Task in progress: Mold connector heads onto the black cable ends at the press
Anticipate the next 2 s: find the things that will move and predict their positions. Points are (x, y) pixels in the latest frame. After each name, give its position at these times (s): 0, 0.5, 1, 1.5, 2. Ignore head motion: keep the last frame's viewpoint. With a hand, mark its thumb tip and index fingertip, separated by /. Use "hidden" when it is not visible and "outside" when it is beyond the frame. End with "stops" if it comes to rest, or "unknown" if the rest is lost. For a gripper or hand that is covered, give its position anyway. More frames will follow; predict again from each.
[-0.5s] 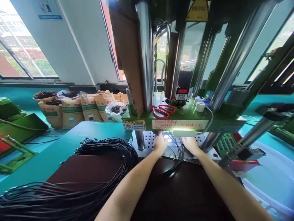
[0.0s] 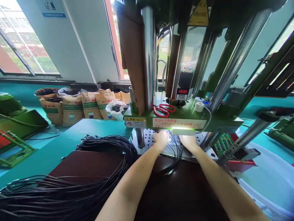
right hand: (181, 134)/(180, 134) (178, 134)/(177, 135) (175, 132)/(172, 132) (169, 130)/(170, 127) (170, 132)/(171, 128)

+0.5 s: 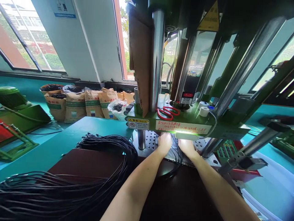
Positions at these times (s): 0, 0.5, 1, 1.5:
right hand: (180, 138)/(178, 138) (176, 136)/(173, 135) (171, 133)/(172, 130) (172, 135)/(172, 131)

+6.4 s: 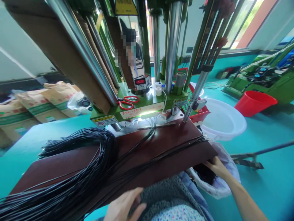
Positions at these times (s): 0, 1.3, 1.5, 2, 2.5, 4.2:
slotted metal jig bar: (157, 126) (157, 126) (157, 126) (157, 126) (157, 126) (179, 133)
bunch of black cables with metal plugs: (177, 149) (176, 163) (171, 159) (171, 163) (167, 153) hidden
right hand: (202, 158)/(200, 154) (169, 164)/(159, 164) (172, 132)/(161, 129) (160, 140)/(152, 137) (162, 127)/(158, 123) (186, 142)/(181, 136)

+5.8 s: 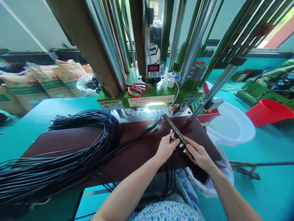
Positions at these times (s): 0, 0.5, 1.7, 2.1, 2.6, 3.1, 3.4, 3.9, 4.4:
slotted metal jig bar: (178, 133) (179, 131) (177, 133) (175, 135) (175, 128) (169, 124) stops
bunch of black cables with metal plugs: (172, 162) (171, 160) (170, 162) (169, 164) (177, 155) (174, 148) stops
left hand: (180, 139)/(176, 143) (176, 135)/(173, 140) (171, 131)/(169, 141) (170, 132)/(167, 141) (167, 136)/(166, 134) (151, 124)/(150, 125) (152, 118)/(152, 126) (152, 120)/(151, 126) (151, 121)/(151, 125)
right hand: (187, 144)/(181, 137) (189, 144)/(183, 137) (188, 144)/(182, 138) (185, 146)/(180, 139) (188, 133)/(185, 130) (182, 124)/(178, 121) (183, 120)/(180, 120) stops

